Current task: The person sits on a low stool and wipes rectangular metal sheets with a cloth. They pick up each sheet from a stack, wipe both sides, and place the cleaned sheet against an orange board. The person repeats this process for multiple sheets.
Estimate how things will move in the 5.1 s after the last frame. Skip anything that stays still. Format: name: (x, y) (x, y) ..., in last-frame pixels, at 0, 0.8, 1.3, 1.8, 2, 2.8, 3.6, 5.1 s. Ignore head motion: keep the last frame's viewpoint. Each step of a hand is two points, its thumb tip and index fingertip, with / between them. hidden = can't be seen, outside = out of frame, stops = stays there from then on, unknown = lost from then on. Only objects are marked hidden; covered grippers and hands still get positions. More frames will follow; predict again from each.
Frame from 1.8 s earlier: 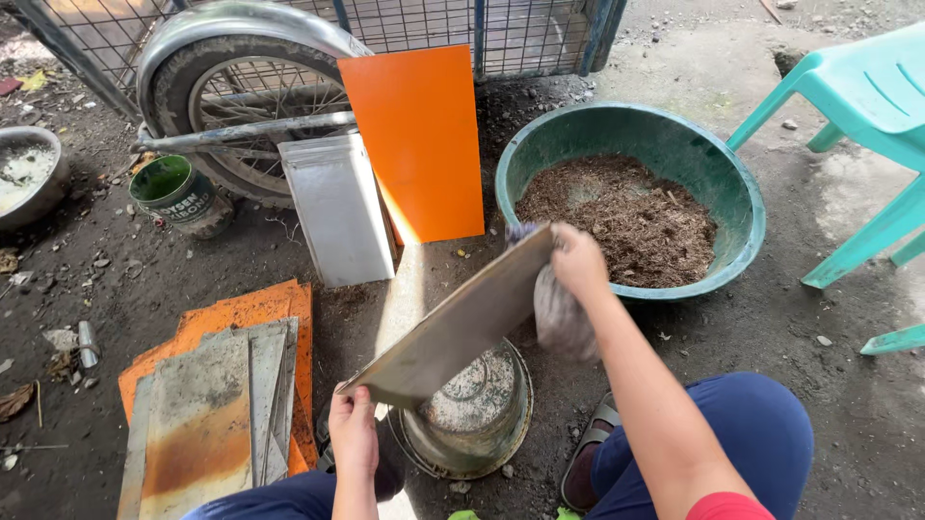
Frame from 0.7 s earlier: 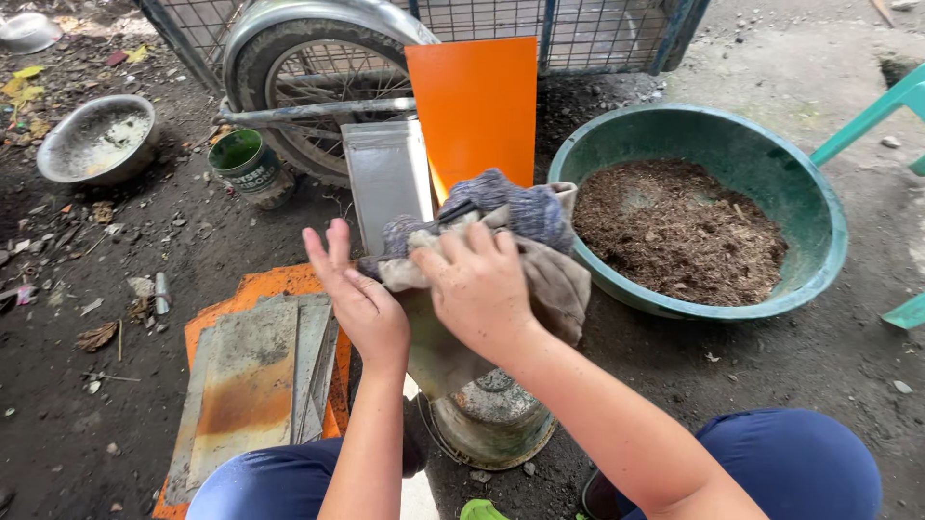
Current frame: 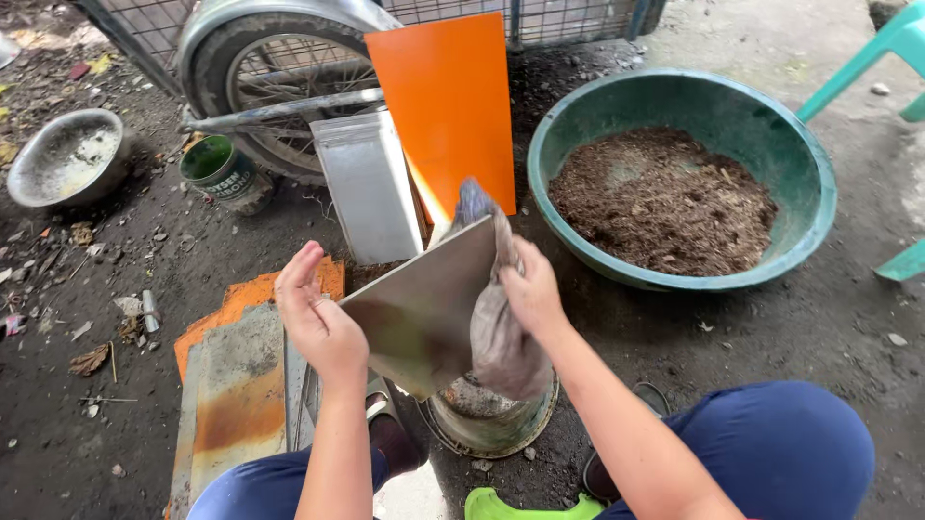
gray and blue cloth rag: (499, 306) (631, 240) (568, 275) (570, 302) (551, 340) (627, 301) (432, 378) (666, 261)
plain gray metal sheet: (422, 311) (473, 319) (468, 346) (480, 328) (481, 330) (486, 359) (483, 346) (488, 314)
left hand: (322, 303)/(315, 256) (397, 361)/(394, 354) (475, 329)/(451, 294) (467, 329)/(451, 336) (465, 333)/(452, 338) (441, 306)/(427, 286) (358, 401)/(389, 386) (399, 302)/(401, 306)
right hand: (509, 272)/(495, 245) (573, 259)/(563, 243) (516, 301)/(503, 289) (584, 259)/(578, 235) (568, 295)/(558, 270) (651, 268)/(653, 238) (402, 425)/(386, 393) (684, 216)/(684, 194)

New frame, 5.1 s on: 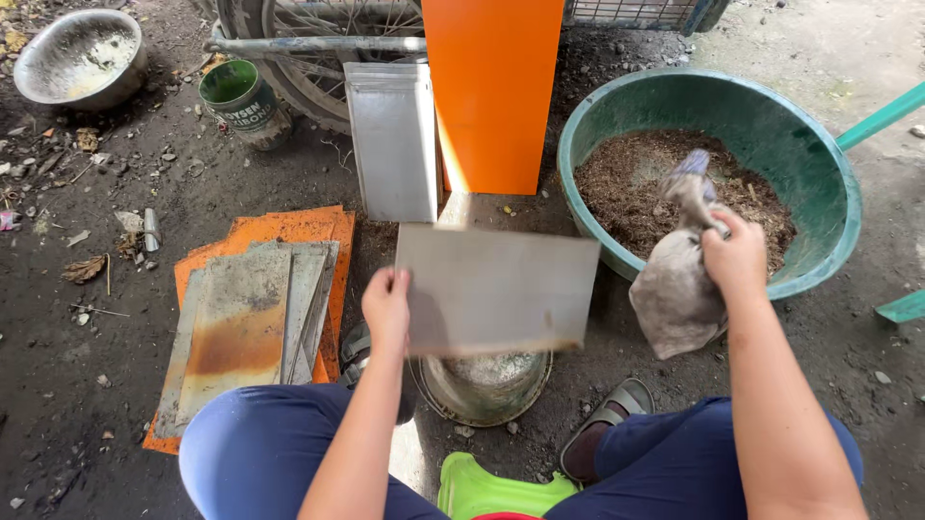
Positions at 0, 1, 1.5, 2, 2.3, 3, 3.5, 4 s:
gray and blue cloth rag: (679, 267) (531, 277) (501, 255) (557, 265) (641, 241) (492, 304) (517, 268) (582, 326)
plain gray metal sheet: (494, 290) (468, 329) (471, 335) (478, 336) (485, 332) (467, 345) (471, 341) (488, 304)
left hand: (407, 263)/(408, 268) (420, 363)/(403, 366) (442, 388)/(427, 381) (437, 395)/(430, 385) (435, 384)/(426, 374) (441, 386)/(427, 375) (434, 382)/(427, 372) (429, 322)/(421, 306)
right hand: (708, 226)/(712, 203) (538, 257)/(533, 234) (458, 273)/(477, 238) (542, 282)/(553, 255) (654, 222)/(656, 199) (454, 340)/(462, 274) (489, 279)/(485, 251) (571, 306)/(577, 281)

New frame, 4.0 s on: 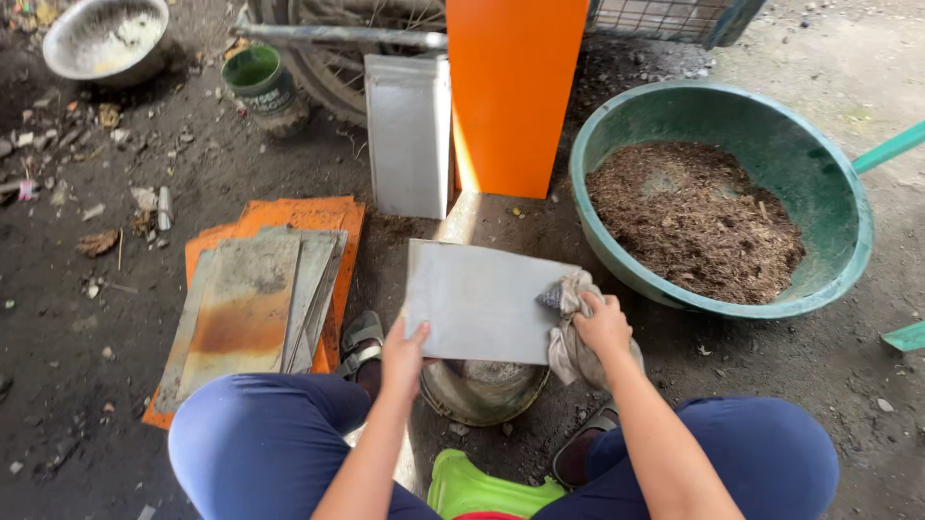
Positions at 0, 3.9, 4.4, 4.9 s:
plain gray metal sheet: (488, 303) (410, 137) (405, 135) (421, 145)
left hand: (429, 317)/(422, 300) (450, 121)/(438, 72) (446, 104)/(433, 73) (399, 131)/(402, 91)

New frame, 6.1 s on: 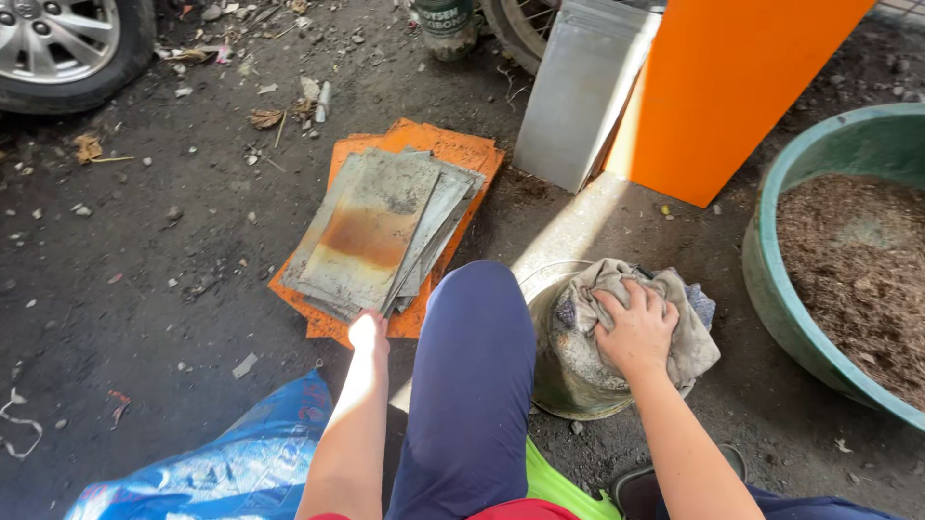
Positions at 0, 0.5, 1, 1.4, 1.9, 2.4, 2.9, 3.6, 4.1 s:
gray and blue cloth rag: (640, 315) (645, 319) (685, 346) (882, 363) (600, 327) (611, 333) (894, 394) (658, 313) (821, 350)
rust-stained metal sheet: (369, 231) (361, 225) (353, 142) (599, 260) (624, 335) (610, 344) (609, 342) (586, 354) (612, 348)
left hand: (368, 288)/(366, 285) (353, 268)/(351, 274) (307, 243)/(301, 228) (506, 300)/(505, 294) (515, 338)/(508, 333) (514, 337)/(520, 341) (519, 334)/(517, 332) (523, 326)/(527, 324) (533, 322)/(536, 317)
right hand: (593, 320)/(592, 284) (593, 322)/(592, 286) (680, 329)/(700, 298) (907, 348)/outside (584, 332)/(586, 294) (574, 348)/(579, 313) (879, 374)/(909, 346) (624, 326)/(624, 294) (811, 327)/(835, 305)

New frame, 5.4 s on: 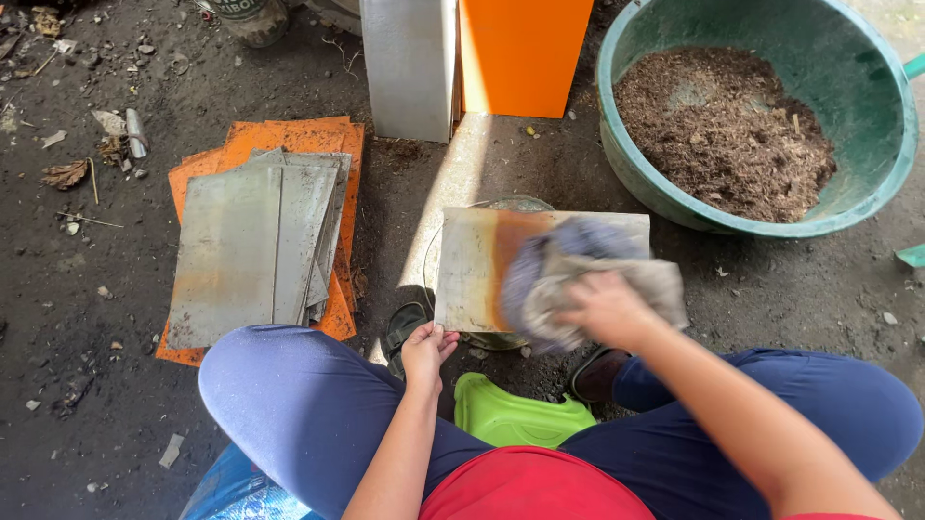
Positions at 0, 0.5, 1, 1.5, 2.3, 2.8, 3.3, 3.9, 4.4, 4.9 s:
gray and blue cloth rag: (585, 283) (621, 239) (526, 270) (704, 246) (677, 262) (660, 242) (473, 255) (666, 237) (500, 246) (636, 206)
rust-stained metal sheet: (535, 272) (534, 277) (533, 281) (534, 278) (530, 258) (521, 249) (532, 254) (522, 256) (518, 266) (531, 263)
left hand: (440, 317)/(448, 312) (424, 307)/(424, 309) (437, 265)/(440, 274) (451, 248)/(442, 251) (456, 313)/(475, 301) (433, 267)/(432, 271) (440, 276)/(445, 274) (445, 275)/(446, 276) (437, 262)/(438, 264) (441, 262)/(442, 262)
right hand: (584, 327)/(559, 322) (598, 273)/(587, 236) (497, 292)/(482, 276) (703, 233)/(722, 208) (692, 244)/(708, 220) (644, 226)/(643, 198) (440, 285)/(424, 254) (659, 228)/(671, 203) (470, 269)/(451, 243) (610, 211)/(617, 195)

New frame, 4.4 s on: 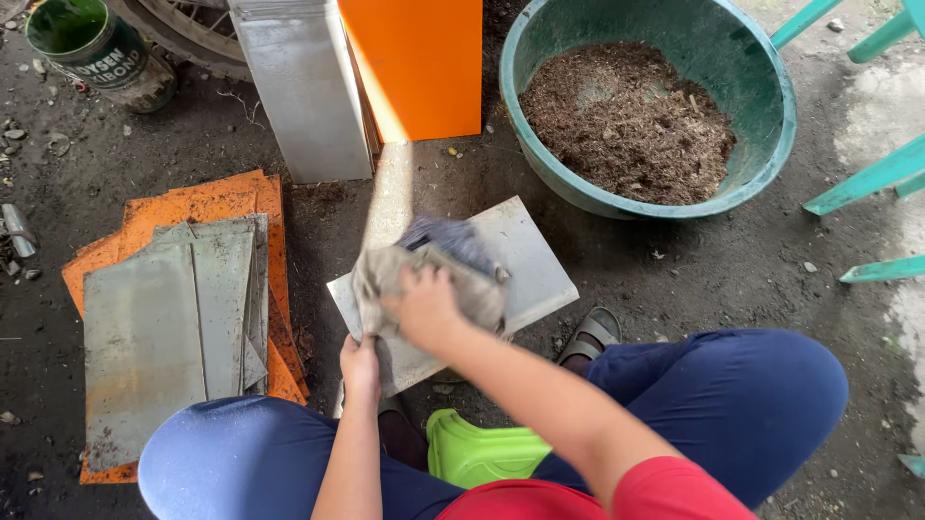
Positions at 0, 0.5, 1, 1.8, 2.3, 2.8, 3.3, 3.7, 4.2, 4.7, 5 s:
gray and blue cloth rag: (431, 280) (560, 209) (554, 221) (529, 275) (622, 210) (545, 266) (537, 315) (587, 260) (485, 283) (526, 212) (570, 181)
rust-stained metal sheet: (455, 295) (467, 290) (455, 291) (442, 294) (457, 291) (451, 287) (441, 275) (460, 279) (483, 318) stops
left hand: (368, 310)/(372, 310) (372, 310)/(375, 308) (365, 316)/(375, 318) (368, 326)/(377, 320) (377, 321)/(353, 302) (403, 323)/(361, 330) (427, 320)/(396, 324) (444, 350)/(423, 335) (402, 311)/(397, 321) (403, 314)/(395, 332) (397, 316)/(391, 334)
right hand: (403, 312)/(379, 288) (537, 219)/(541, 201) (556, 206)/(554, 178) (500, 306)/(507, 284) (633, 203)/(637, 171) (526, 293)/(516, 269) (539, 315)/(526, 291) (593, 255)/(589, 220) (451, 336)/(433, 308) (492, 213)/(483, 191) (553, 175)/(548, 147)

